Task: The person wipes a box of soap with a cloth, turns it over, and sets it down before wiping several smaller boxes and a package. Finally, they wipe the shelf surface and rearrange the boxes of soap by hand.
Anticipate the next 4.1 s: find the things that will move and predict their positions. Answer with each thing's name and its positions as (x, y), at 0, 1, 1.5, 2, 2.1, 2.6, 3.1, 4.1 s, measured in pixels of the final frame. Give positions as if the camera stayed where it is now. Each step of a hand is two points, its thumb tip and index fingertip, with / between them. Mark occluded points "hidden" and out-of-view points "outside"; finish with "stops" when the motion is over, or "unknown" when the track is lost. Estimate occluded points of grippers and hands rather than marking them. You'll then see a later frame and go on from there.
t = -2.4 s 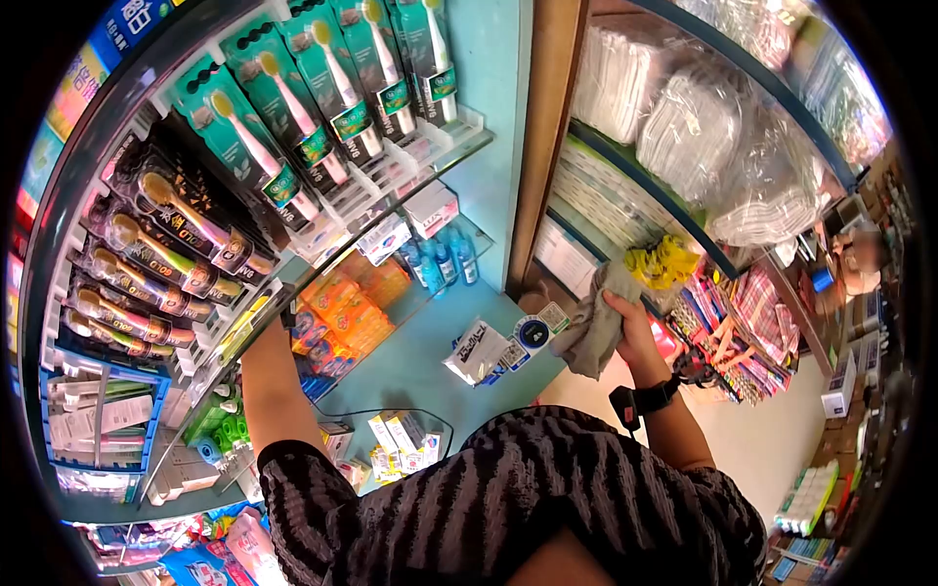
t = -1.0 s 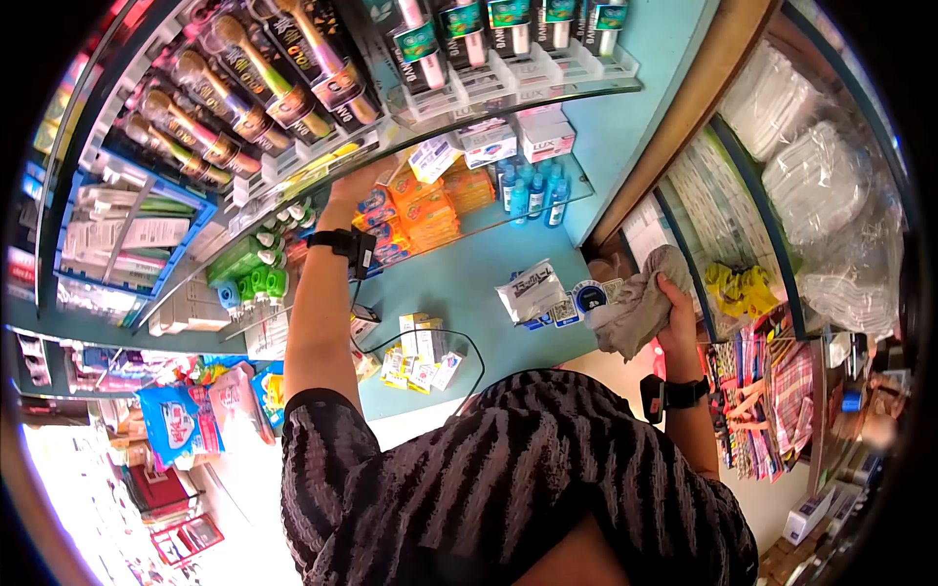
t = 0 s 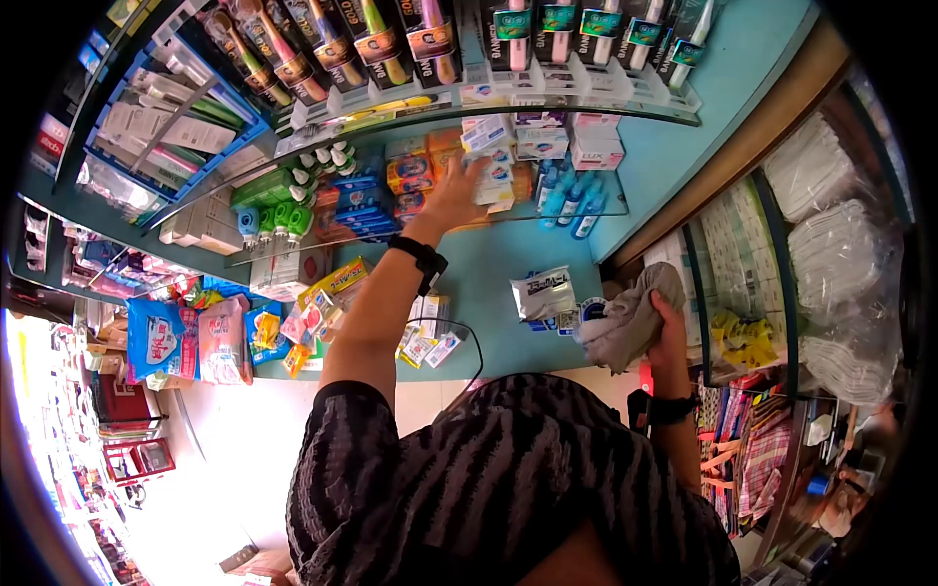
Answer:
grey cleaning cloth: (630, 319) (546, 257) (549, 276) (523, 300) (510, 305) (463, 296) (485, 319) (480, 320)
white and yellow soap box: (487, 138) (518, 279) (498, 303) (486, 329) (474, 333) (435, 314) (439, 332) (441, 324)
left hand: (484, 208)/(488, 158) (530, 292)/(520, 259) (490, 316)/(471, 290) (461, 330)/(476, 305) (441, 327)/(463, 304) (413, 328)/(419, 296) (398, 336)/(420, 313) (415, 330)/(452, 322)
right hand: (654, 293)/(649, 282) (538, 263)/(537, 236) (551, 256)/(537, 247) (510, 299)/(503, 277) (498, 305)/(491, 283) (450, 313)/(452, 276) (475, 303)/(467, 282) (467, 309)/(457, 289)

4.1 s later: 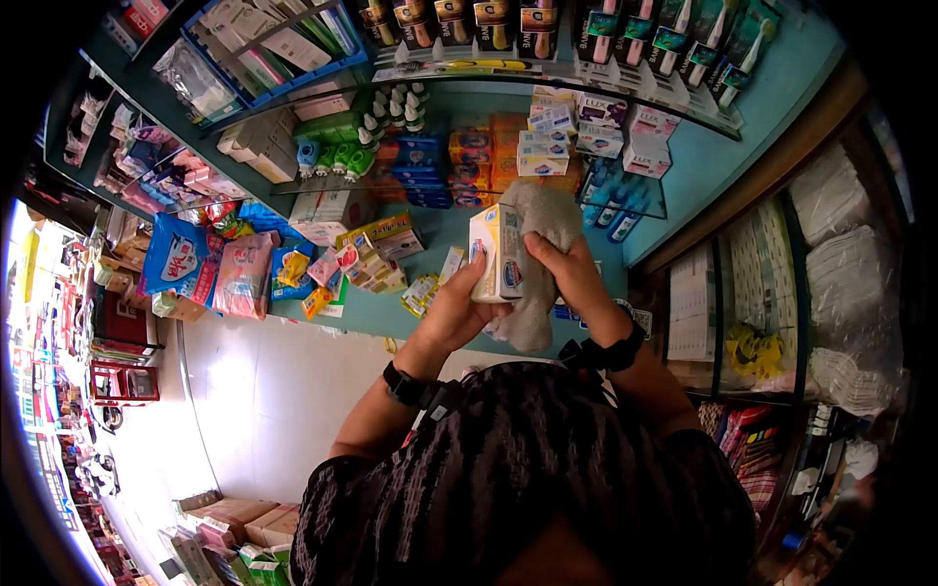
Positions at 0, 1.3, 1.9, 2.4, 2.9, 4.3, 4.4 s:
grey cleaning cloth: (539, 249) (507, 269) (582, 281) (601, 292) (598, 281) (603, 230) (608, 239)
white and yellow soap box: (497, 255) (460, 253) (425, 315) (435, 300) stops
white and yellow soap box: (542, 164) (542, 164) (542, 164) (542, 164) (542, 164) (570, 245) (573, 244)
left hand: (475, 251)/(509, 253) (446, 245)/(483, 244) (438, 325)/(412, 317) (449, 310)/(425, 304) (426, 262)/(417, 249) (577, 252)/(584, 217) (568, 259)/(574, 224)
right hand: (533, 234)/(523, 220) (493, 268)/(496, 244) (587, 257)/(591, 243) (611, 269)/(616, 255) (608, 260)/(610, 251) (592, 228)/(604, 208) (605, 219)/(607, 212)

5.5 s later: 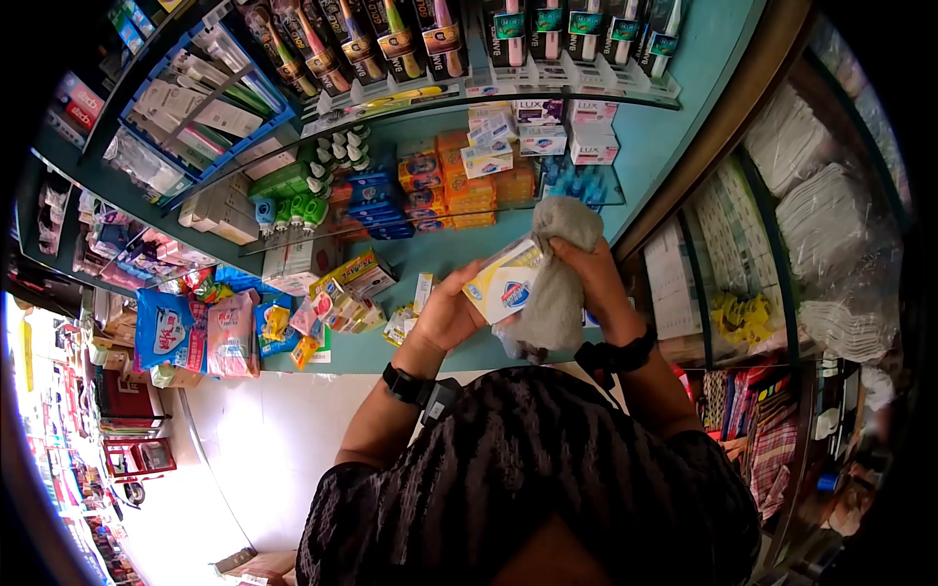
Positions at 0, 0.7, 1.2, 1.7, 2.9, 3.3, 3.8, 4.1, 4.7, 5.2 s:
grey cleaning cloth: (557, 271) (558, 226) (538, 237) (508, 293) (479, 300) (499, 305) (550, 304) (556, 300) (585, 289) (637, 305)
white and yellow soap box: (503, 283) (512, 245) (504, 261) (475, 228) (427, 295) (381, 328) (408, 330) (409, 330) hidden hidden
left hand: (469, 259)/(510, 257) (489, 248)/(512, 226) (489, 239)/(495, 221) (457, 213)/(447, 186) (405, 300)/(401, 283) (372, 336)/(373, 335) (403, 337)/(405, 338) (406, 341)/(401, 340) (450, 221)/(438, 204) (487, 170)/(467, 152)
right hand: (557, 234)/(553, 221) (539, 207)/(538, 199) (547, 209)/(528, 198) (510, 264)/(498, 240) (459, 277)/(460, 272) (495, 270)/(494, 266) (558, 262)/(561, 250) (564, 260)/(565, 248) (605, 260)/(599, 249) (655, 285)/(649, 273)

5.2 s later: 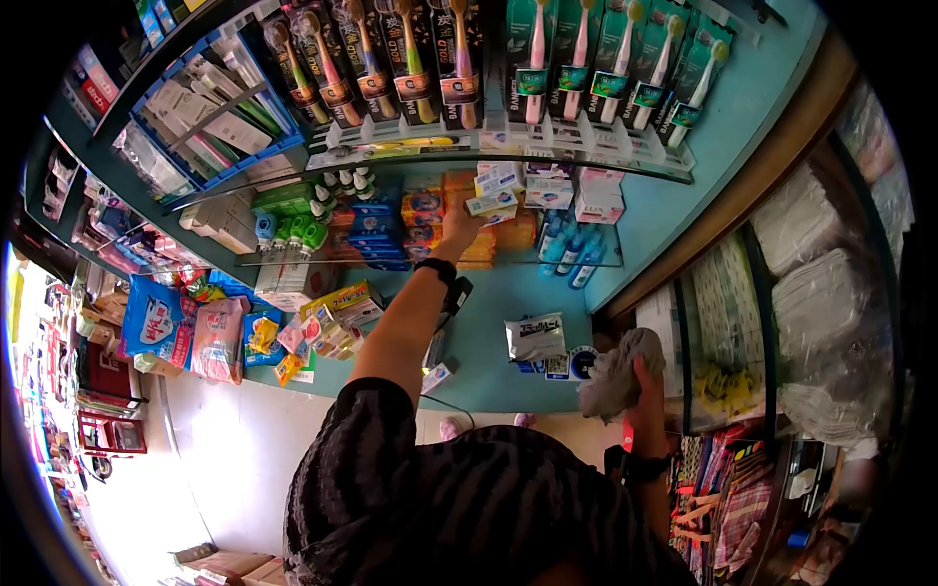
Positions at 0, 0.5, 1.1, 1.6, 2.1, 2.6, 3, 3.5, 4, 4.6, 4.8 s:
grey cleaning cloth: (620, 375) (552, 290) (552, 337) (540, 357) (525, 349) (538, 332) (542, 325) (527, 327) (500, 340) (533, 317) (531, 319)
white and yellow soap box: (491, 205) (494, 244) (500, 331) (493, 337) (477, 348) (497, 346) (493, 355) (484, 335) (454, 297) (466, 298) (471, 309)
left hand: (489, 221)/(472, 199) (521, 324)/(518, 292) (485, 345)/(477, 309) (463, 325)/(478, 296) (465, 316)/(490, 291) (486, 338)/(507, 303) (499, 356)/(500, 321) (468, 316)/(489, 297) (440, 290)/(453, 266) (451, 297)/(460, 274) (461, 307)/(470, 290)
right hand: (640, 359)/(636, 344) (537, 309)/(548, 283) (571, 298)/(554, 281) (554, 324)/(547, 298) (502, 366)/(511, 329) (530, 310)/(526, 297) (529, 308)/(526, 294) (531, 310)/(519, 285) (484, 344)/(485, 310) (520, 335)/(530, 291) (507, 336)/(513, 298)

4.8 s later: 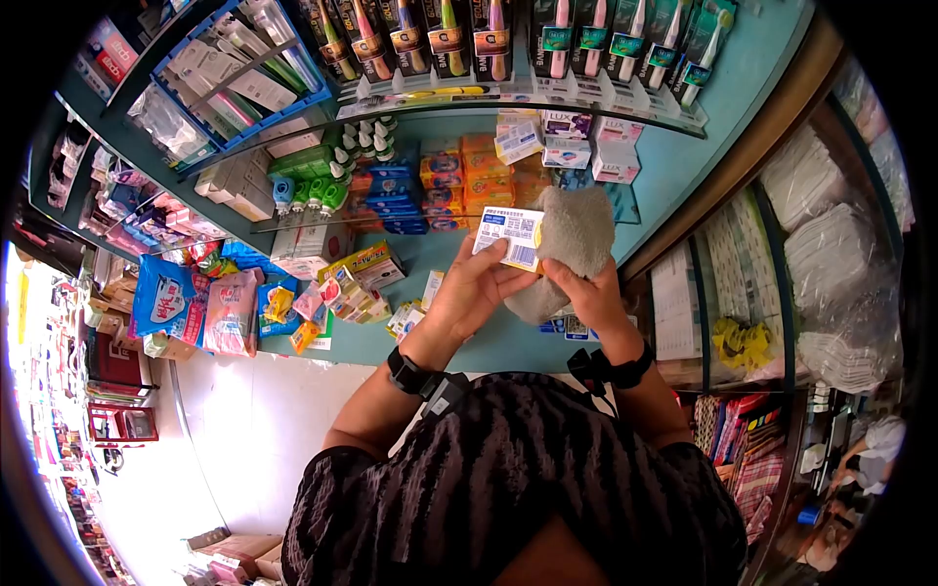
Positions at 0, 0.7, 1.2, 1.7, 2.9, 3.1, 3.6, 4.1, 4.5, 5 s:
grey cleaning cloth: (569, 246) (533, 293) (563, 295) (566, 305) (573, 291) (600, 285) (667, 288) (641, 231) (575, 222) (570, 241)
white and yellow soap box: (510, 237) (482, 272) (399, 325) (408, 330) (397, 319) hidden hidden hidden hidden hidden
white and yellow soap box: (517, 141) (517, 141) (517, 141) (517, 141) (517, 141) (517, 141) (526, 148) (562, 189) (546, 222) (542, 234)
left hand: (498, 238)/(505, 225) (484, 286)/(476, 252) (389, 324)/(400, 329) (388, 326)/(412, 336) (410, 273)/(422, 280) (474, 203)/(475, 198) (519, 162)/(505, 122) (551, 213)/(541, 173) (541, 247)/(540, 194) (540, 241)/(539, 215)
right hand: (547, 262)/(550, 228) (541, 246)/(537, 233) (578, 252)/(576, 241) (588, 263)/(587, 250) (608, 261)/(596, 252) (638, 255)/(623, 247) (696, 267)/(685, 256) (647, 225)/(642, 213) (564, 205)/(574, 190) (582, 201)/(571, 189)

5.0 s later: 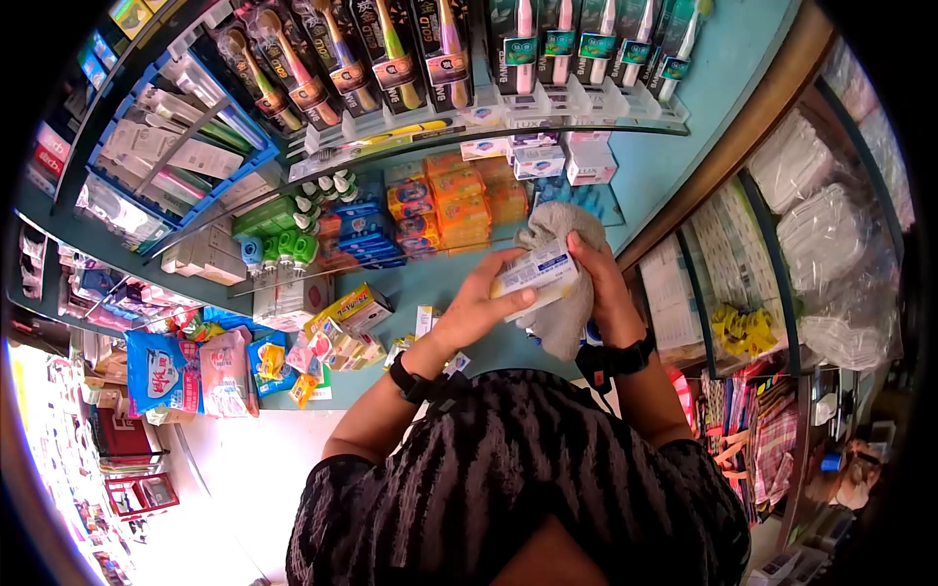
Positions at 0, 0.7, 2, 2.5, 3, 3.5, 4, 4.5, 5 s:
grey cleaning cloth: (564, 278) (577, 228) (539, 258) (542, 264) (548, 259) (558, 268) (538, 289) (508, 297) (536, 299)
white and yellow soap box: (535, 278) (531, 253) (495, 245) (487, 263) (485, 231) (493, 254) (483, 274) (407, 326) (417, 350)
left hand: (535, 291)/(527, 254) (524, 255)/(523, 220) (459, 221)/(506, 219) (485, 240)/(499, 228) (471, 225)/(497, 214) (483, 250)/(492, 234) (464, 268)/(459, 241) (385, 331)/(380, 316) (402, 355)/(400, 351)
right hand: (573, 235)/(556, 218) (562, 235)/(548, 213) (531, 282)/(523, 255) (533, 265)/(519, 245) (527, 265)/(531, 228) (539, 275)/(543, 237) (534, 260)/(528, 232) (507, 261)/(505, 245) (539, 259)/(538, 245)

